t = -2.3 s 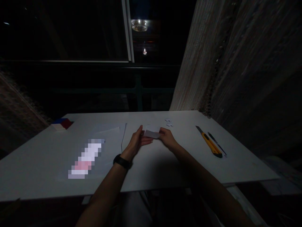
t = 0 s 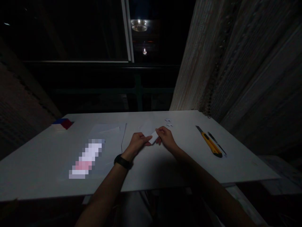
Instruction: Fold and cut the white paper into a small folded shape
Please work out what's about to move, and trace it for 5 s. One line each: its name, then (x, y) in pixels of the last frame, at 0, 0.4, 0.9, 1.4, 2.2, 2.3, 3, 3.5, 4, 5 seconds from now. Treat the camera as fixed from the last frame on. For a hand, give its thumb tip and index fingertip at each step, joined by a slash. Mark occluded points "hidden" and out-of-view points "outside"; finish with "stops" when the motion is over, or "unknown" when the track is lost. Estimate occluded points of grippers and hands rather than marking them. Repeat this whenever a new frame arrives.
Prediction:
small folded white paper: (151, 134) (152, 133) (151, 133) (152, 132) (154, 136) (153, 138) (156, 146) (155, 143) (155, 140) (156, 138)
left hand: (153, 137)/(148, 139) (154, 138)/(150, 141) (154, 138)/(151, 139) (151, 138)/(151, 138) (150, 134)/(153, 134) (147, 131)/(152, 130) (153, 138)/(150, 138) (151, 138)/(148, 135) (150, 138)/(149, 134) (148, 136)/(148, 134)
right hand: (156, 130)/(157, 132) (158, 130)/(159, 130) (158, 129)/(157, 128) (156, 131)/(155, 126) (158, 130)/(156, 129) (157, 131)/(154, 130) (153, 136)/(151, 132) (155, 135)/(153, 131) stops

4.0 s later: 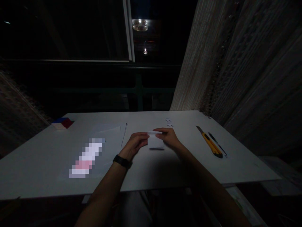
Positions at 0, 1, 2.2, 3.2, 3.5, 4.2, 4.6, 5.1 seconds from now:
small folded white paper: (156, 140) (156, 138) (156, 143) (152, 145) (151, 145) (151, 143) stops
right hand: (156, 136)/(154, 131) (155, 134)/(153, 132) (155, 135)/(152, 130) (154, 138)/(152, 131) (155, 137)/(152, 131) (154, 137)/(152, 130) (153, 139)/(151, 127) (152, 140)/(151, 127)

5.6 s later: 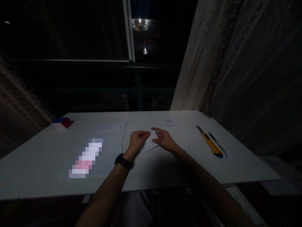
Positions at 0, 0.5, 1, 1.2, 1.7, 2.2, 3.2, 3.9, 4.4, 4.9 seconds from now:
small folded white paper: (149, 142) (149, 142) (149, 142) (149, 142) (149, 143) (149, 144) (151, 145) (150, 145) (149, 153) (147, 149)
left hand: (151, 134)/(150, 133) (151, 134)/(150, 133) (151, 134)/(150, 133) (151, 134)/(150, 133) (151, 134)/(150, 133) (152, 136)/(150, 135) (153, 138)/(151, 137) (152, 136)/(150, 136) (154, 137)/(149, 143) (146, 130)/(142, 137)
right hand: (152, 141)/(151, 129) (152, 141)/(151, 129) (152, 141)/(151, 130) (152, 141)/(151, 130) (152, 141)/(151, 130) (152, 142)/(150, 130) (153, 135)/(156, 137) (154, 135)/(157, 139) (151, 144)/(155, 146) (157, 140)/(159, 143)

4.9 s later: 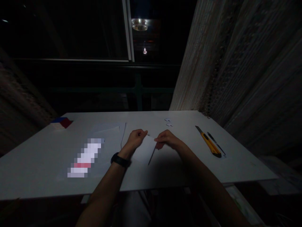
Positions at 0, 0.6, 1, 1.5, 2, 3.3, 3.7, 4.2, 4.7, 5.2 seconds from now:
small folded white paper: (146, 149) (148, 149) (146, 150) (151, 147) (156, 148) (155, 142) (153, 141) (152, 143) stops
left hand: (146, 130)/(141, 137) (151, 134)/(147, 139) (148, 133)/(145, 139) (149, 133)/(148, 138) (153, 140)/(151, 144) (150, 136)/(149, 133) (147, 133)/(148, 134) (152, 136)/(149, 138) (151, 135)/(149, 132) (151, 135)/(150, 138)
right hand: (156, 141)/(158, 143) (151, 140)/(151, 140) (156, 140)/(155, 141) (153, 134)/(155, 138) (153, 137)/(155, 140) (156, 135)/(156, 133) (159, 134)/(155, 134) (152, 136)/(155, 138) (154, 133)/(156, 137) (153, 137)/(154, 139)

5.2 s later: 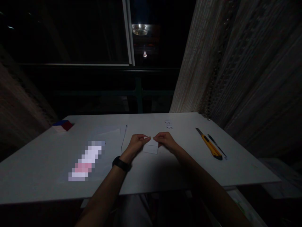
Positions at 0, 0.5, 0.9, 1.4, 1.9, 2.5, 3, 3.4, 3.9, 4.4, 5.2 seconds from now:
small folded white paper: (151, 146) (152, 146) (148, 146) (148, 145) (146, 138) (152, 140) (151, 138) (149, 139) (150, 139) (151, 141) (150, 136)
left hand: (152, 138)/(150, 140) (152, 138)/(150, 143) (151, 136)/(150, 137) (149, 135)/(148, 137) (144, 131)/(142, 129) (151, 139)/(150, 133) (147, 133)/(147, 132) (147, 133)/(144, 134) (151, 139)/(147, 133) (154, 144)/(154, 141) (152, 139)/(152, 138)
right hand: (154, 139)/(155, 141) (153, 140)/(155, 143) (152, 144)/(153, 147) (152, 145)/(153, 149) (151, 140)/(152, 135) (159, 136)/(154, 134) (155, 144)/(152, 128) (153, 148)/(149, 143) (155, 137)/(154, 141) (153, 137)/(155, 134) (153, 138)/(154, 130)

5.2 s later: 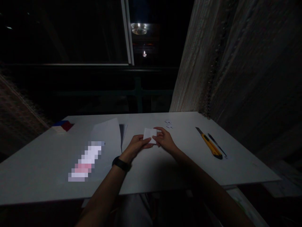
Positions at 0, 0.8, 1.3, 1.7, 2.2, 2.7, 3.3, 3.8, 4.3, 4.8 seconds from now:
small folded white paper: (151, 136) (151, 134) (151, 134) (151, 134) (151, 132) (153, 136) (155, 136) (157, 135) (153, 135) (154, 136)

